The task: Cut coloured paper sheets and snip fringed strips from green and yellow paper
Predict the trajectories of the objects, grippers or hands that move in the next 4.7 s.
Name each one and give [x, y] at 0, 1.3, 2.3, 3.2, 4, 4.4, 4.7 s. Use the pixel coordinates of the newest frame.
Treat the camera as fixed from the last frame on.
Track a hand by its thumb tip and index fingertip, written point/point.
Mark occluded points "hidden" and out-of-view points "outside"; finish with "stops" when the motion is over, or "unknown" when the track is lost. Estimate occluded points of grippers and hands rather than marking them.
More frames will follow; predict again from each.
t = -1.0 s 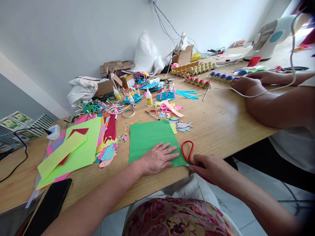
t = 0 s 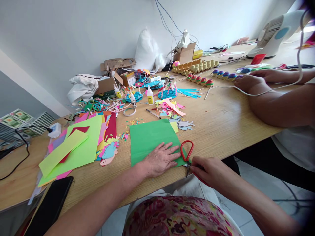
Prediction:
red-handled scissors: [190, 163] [187, 168] [179, 169] [174, 169] [169, 172] [165, 173] [163, 175]
right hand: [192, 167]/[195, 174] [190, 172]/[188, 178] [179, 173]/[178, 180] [175, 174]/[174, 179] [170, 176]/[170, 183] [166, 178]/[167, 185] [164, 178]/[164, 186]

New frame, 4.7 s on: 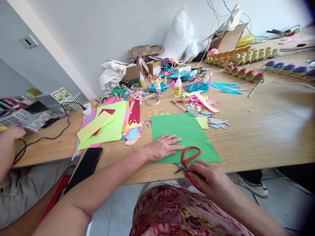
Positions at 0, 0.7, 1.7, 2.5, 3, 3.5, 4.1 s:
red-handled scissors: [188, 166] [178, 164] [173, 165] [212, 170] [241, 145] [243, 154] [243, 154]
left hand: [176, 153]/[184, 148] [175, 151]/[182, 145] [175, 150]/[181, 143] [174, 151]/[180, 142] [177, 161]/[174, 143] [174, 155]/[173, 152] [172, 158]/[177, 152]
right hand: [189, 169]/[188, 177] [178, 167]/[177, 174] [170, 168]/[170, 175] [211, 175]/[206, 177] [237, 146]/[234, 149] [211, 124]/[209, 125] [184, 120]/[179, 114]

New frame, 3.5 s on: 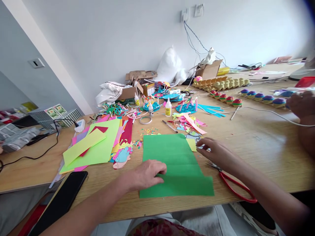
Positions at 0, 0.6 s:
right hand: [198, 148]/[196, 148] [173, 141]/[169, 135]

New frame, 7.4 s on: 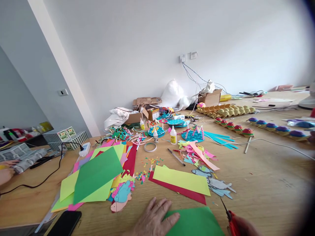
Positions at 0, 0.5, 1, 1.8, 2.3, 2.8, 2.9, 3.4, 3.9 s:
red-handled scissors: hidden [225, 210] [228, 214] [222, 212] [231, 213] [220, 208] [213, 212] [193, 208] [183, 210]
green paper strip: [192, 223] [192, 231] [186, 231] [186, 228] [179, 220] [207, 233] outside [170, 212] [155, 201]
left hand: [168, 227]/[177, 215] outside/[175, 208] outside/[172, 205] outside/[175, 215] [164, 222]/[175, 211] [156, 194]/[167, 200] [156, 192]/[167, 197] [144, 186]/[132, 165] [162, 207]/[162, 202]

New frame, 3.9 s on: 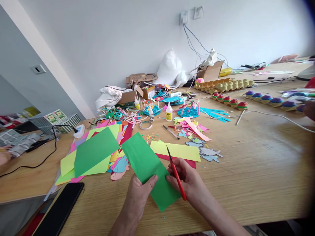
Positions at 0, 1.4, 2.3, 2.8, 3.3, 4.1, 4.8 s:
red-handled scissors: [176, 174] [188, 168] [196, 184] [196, 185] [201, 190] [206, 193] [206, 193]
green paper strip: [150, 169] [159, 154] [146, 142] [152, 146] [155, 148] [170, 152] [167, 150]
left hand: [157, 174]/[157, 169] [167, 161]/[165, 152] [155, 152]/[153, 138] [159, 157]/[161, 145] [158, 162]/[164, 153] [162, 158]/[160, 146] [162, 142]/[161, 142]
right hand: [166, 179]/[171, 172] [175, 170]/[181, 166] [185, 175]/[187, 177] [186, 176]/[188, 182] [201, 185]/[204, 193] [178, 156]/[177, 147] [169, 150]/[163, 151]

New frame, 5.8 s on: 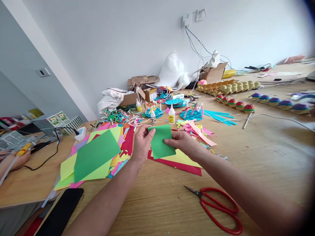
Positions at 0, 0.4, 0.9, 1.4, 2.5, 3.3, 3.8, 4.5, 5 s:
green paper strip: [161, 141] [160, 136] [164, 135] [169, 143] [165, 139] [163, 135] [158, 132] [163, 139] [162, 138]
left hand: [155, 130]/[154, 129] [159, 135]/[158, 130] [162, 141]/[161, 145] [162, 147]/[160, 150] [155, 136]/[152, 144] [154, 135]/[151, 140] [150, 132]/[149, 134] [155, 136]/[153, 141] [153, 136]/[151, 141]
right hand: [162, 141]/[161, 143] [161, 136]/[159, 138] [166, 135]/[162, 135] [171, 137]/[171, 137] [172, 129]/[175, 137] [171, 131]/[176, 137] [170, 133]/[173, 140] [172, 130]/[174, 136] [172, 132]/[179, 139]

